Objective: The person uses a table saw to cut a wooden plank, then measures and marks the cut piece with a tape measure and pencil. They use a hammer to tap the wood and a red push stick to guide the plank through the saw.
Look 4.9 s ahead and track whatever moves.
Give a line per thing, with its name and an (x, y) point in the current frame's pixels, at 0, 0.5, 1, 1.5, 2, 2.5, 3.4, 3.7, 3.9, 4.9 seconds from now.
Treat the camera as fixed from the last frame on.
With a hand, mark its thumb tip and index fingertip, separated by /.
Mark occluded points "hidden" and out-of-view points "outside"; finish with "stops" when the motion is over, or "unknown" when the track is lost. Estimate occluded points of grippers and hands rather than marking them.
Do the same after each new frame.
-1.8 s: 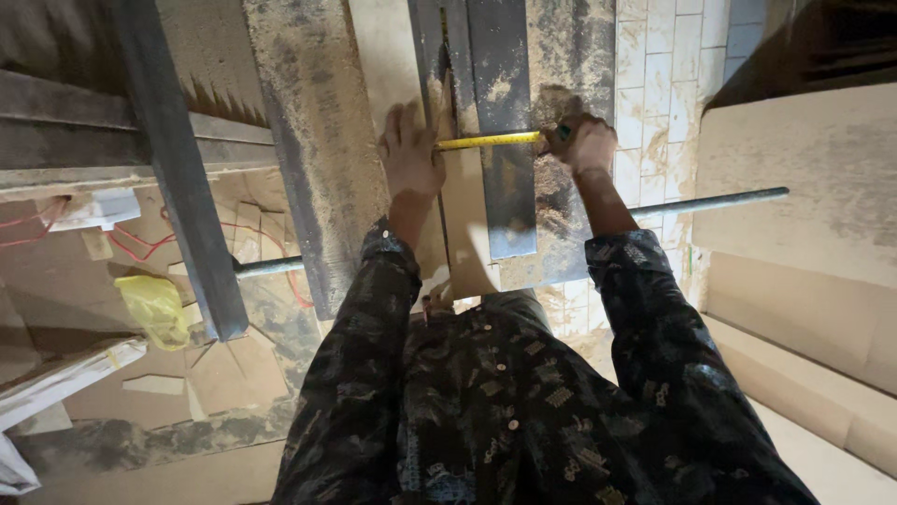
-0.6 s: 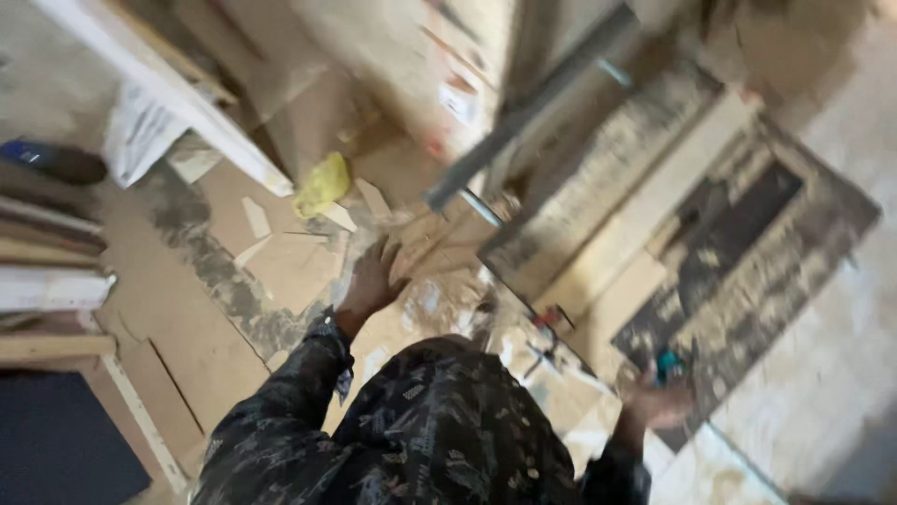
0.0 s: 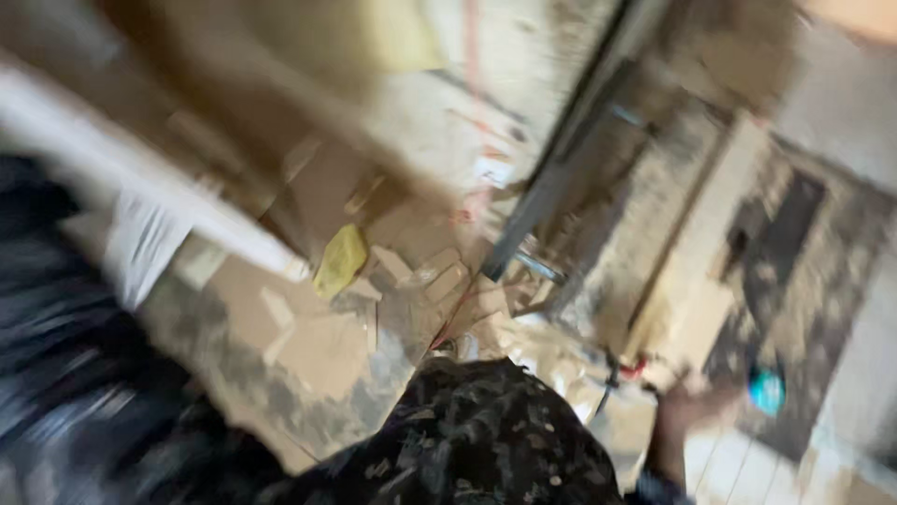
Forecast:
claw hammer with teal handle: hidden hidden hidden (578, 219) (679, 156) (695, 127) (674, 132) (691, 128) (726, 128) (751, 289)
right hand: (691, 353)/(753, 371) (514, 308)/(543, 290) (437, 271)/(484, 224) (566, 290)/(563, 277) (663, 192)/(662, 192) (670, 144)/(670, 149) (670, 158)/(676, 158) (670, 143)/(676, 142) (695, 142)/(709, 136) (720, 331)/(736, 316)

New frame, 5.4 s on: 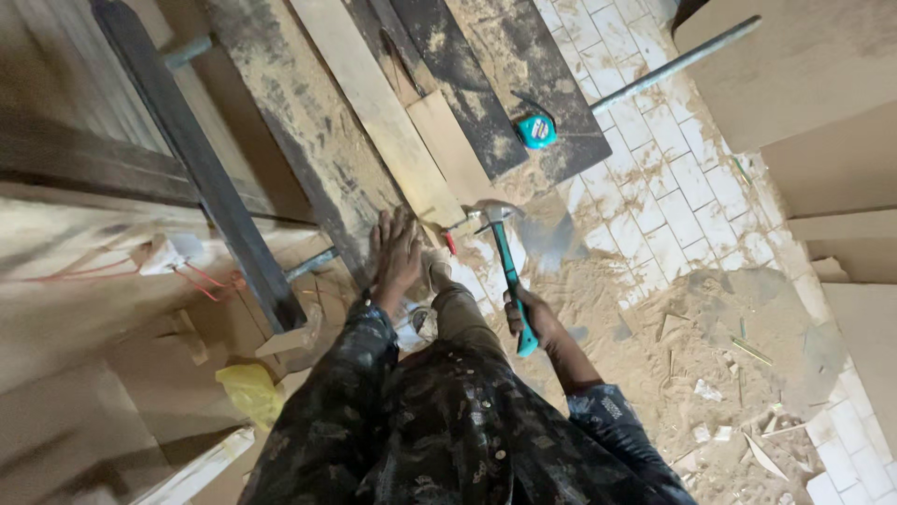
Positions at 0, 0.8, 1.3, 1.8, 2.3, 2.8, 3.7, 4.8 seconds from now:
teal tape measure: (537, 130) (537, 130) (537, 130) (537, 130) (537, 130) (537, 130) (537, 130) (491, 47)
claw hammer with teal handle: (507, 267) (507, 274) (506, 275) (535, 252) (508, 281) (563, 188) (551, 122) (551, 122)
left hand: (425, 233)/(417, 203) (423, 231)/(411, 205) (431, 232)/(411, 204) (432, 235)/(409, 207) (430, 234)/(408, 205) (430, 235)/(406, 205) (400, 226)/(357, 207) (399, 102)/(399, 74)
right hand: (516, 280)/(504, 296) (510, 286)/(503, 305) (512, 284)/(502, 304) (538, 270)/(524, 283) (513, 291)/(503, 310) (558, 210)/(562, 220) (549, 51)/(548, 16) (464, 56)/(486, 47)

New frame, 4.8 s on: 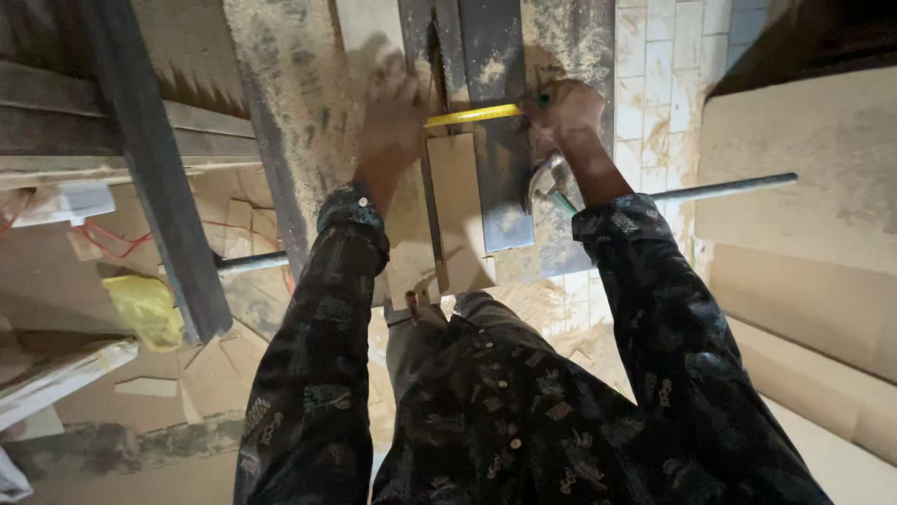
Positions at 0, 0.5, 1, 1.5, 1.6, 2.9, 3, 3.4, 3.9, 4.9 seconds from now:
teal tape measure: (547, 102) (544, 101) (550, 23) (547, 11) (548, 13) (548, 132) stops
claw hammer with teal handle: (563, 205) (563, 205) (563, 205) (563, 205) (563, 205) (478, 197) (404, 221) (361, 247) (511, 239) (537, 242)
left hand: (422, 127)/(434, 93) (422, 115)/(426, 107) (413, 36)/(415, 47) (405, 31)/(413, 21) (409, 29)/(414, 14) (412, 312)/(388, 292) (412, 314)/(388, 292) (410, 318)/(388, 290) (389, 309)/(373, 282) (405, 265)/(372, 202)
right hand: (516, 103)/(542, 99) (517, 105)/(539, 98) (514, 29)/(552, 35) (508, 17)/(552, 19) (509, 16)/(549, 19) (520, 228)/(507, 205) (456, 241)/(432, 223) (385, 250)/(377, 244) (508, 267)/(509, 245) (486, 297)/(491, 281)

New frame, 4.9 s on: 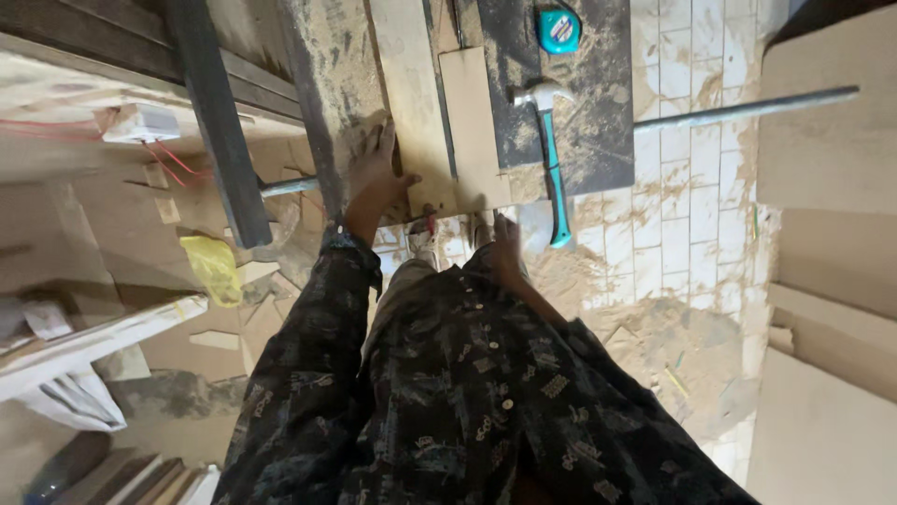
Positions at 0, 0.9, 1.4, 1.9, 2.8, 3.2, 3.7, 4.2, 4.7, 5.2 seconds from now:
left hand: (421, 180)/(389, 115) (424, 177)/(393, 118) (425, 187)/(402, 142) (424, 187)/(403, 143) (414, 191)/(395, 152) (426, 223)/(438, 211) (411, 218)/(405, 202) (431, 242)/(431, 208) (434, 237)/(436, 204) (432, 241)/(433, 228)
right hand: (495, 204)/(505, 199) (499, 165)/(494, 212) (499, 154)/(505, 210) (476, 157)/(464, 190) (499, 163)/(478, 198) (501, 160)/(480, 198) (496, 165)/(480, 200) (498, 165)/(480, 205) (501, 164)/(472, 199) (504, 162)/(477, 193)

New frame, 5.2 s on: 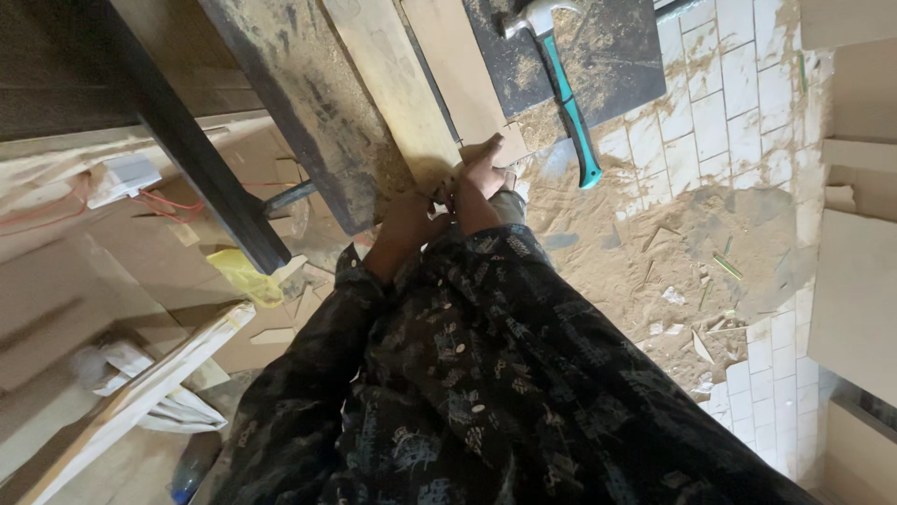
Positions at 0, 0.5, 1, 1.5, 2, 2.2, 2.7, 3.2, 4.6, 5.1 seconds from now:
left hand: (451, 220)/(449, 204) (446, 196)/(432, 173) (422, 211)/(430, 206) (434, 212)/(449, 187) (433, 172)/(413, 160) (436, 207)/(441, 185) (443, 213)/(457, 207) (419, 179)/(409, 157) (449, 200)/(446, 202) (446, 211)/(428, 178)
right hand: (510, 115)/(486, 153) (513, 114)/(486, 153) (514, 119)/(491, 163) (515, 117)/(502, 156) (517, 115)/(502, 164) (516, 114)/(493, 159) (517, 115)/(493, 150) (516, 115)/(497, 155) (521, 114)/(492, 149) (519, 117)/(491, 150)

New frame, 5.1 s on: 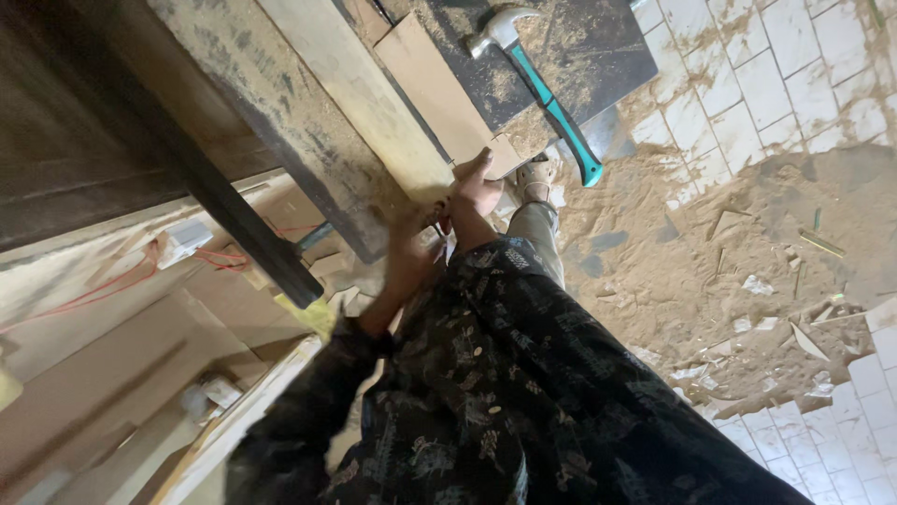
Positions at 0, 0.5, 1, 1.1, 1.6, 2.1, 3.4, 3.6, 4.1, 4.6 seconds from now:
left hand: (439, 231)/(419, 202) (424, 226)/(440, 213) (424, 211)/(425, 186) (445, 230)/(442, 207) (445, 215)/(440, 211) (446, 223)/(448, 219) (452, 228)/(417, 213) (431, 237)/(393, 230) (349, 63)/(321, 32) outside
right hand: (497, 130)/(482, 165) (496, 130)/(489, 166) (497, 128)/(493, 170) (495, 130)/(497, 172) (495, 131)/(481, 159) (495, 127)/(466, 161) (514, 81)/(527, 34) (464, 18)/outside outside outside

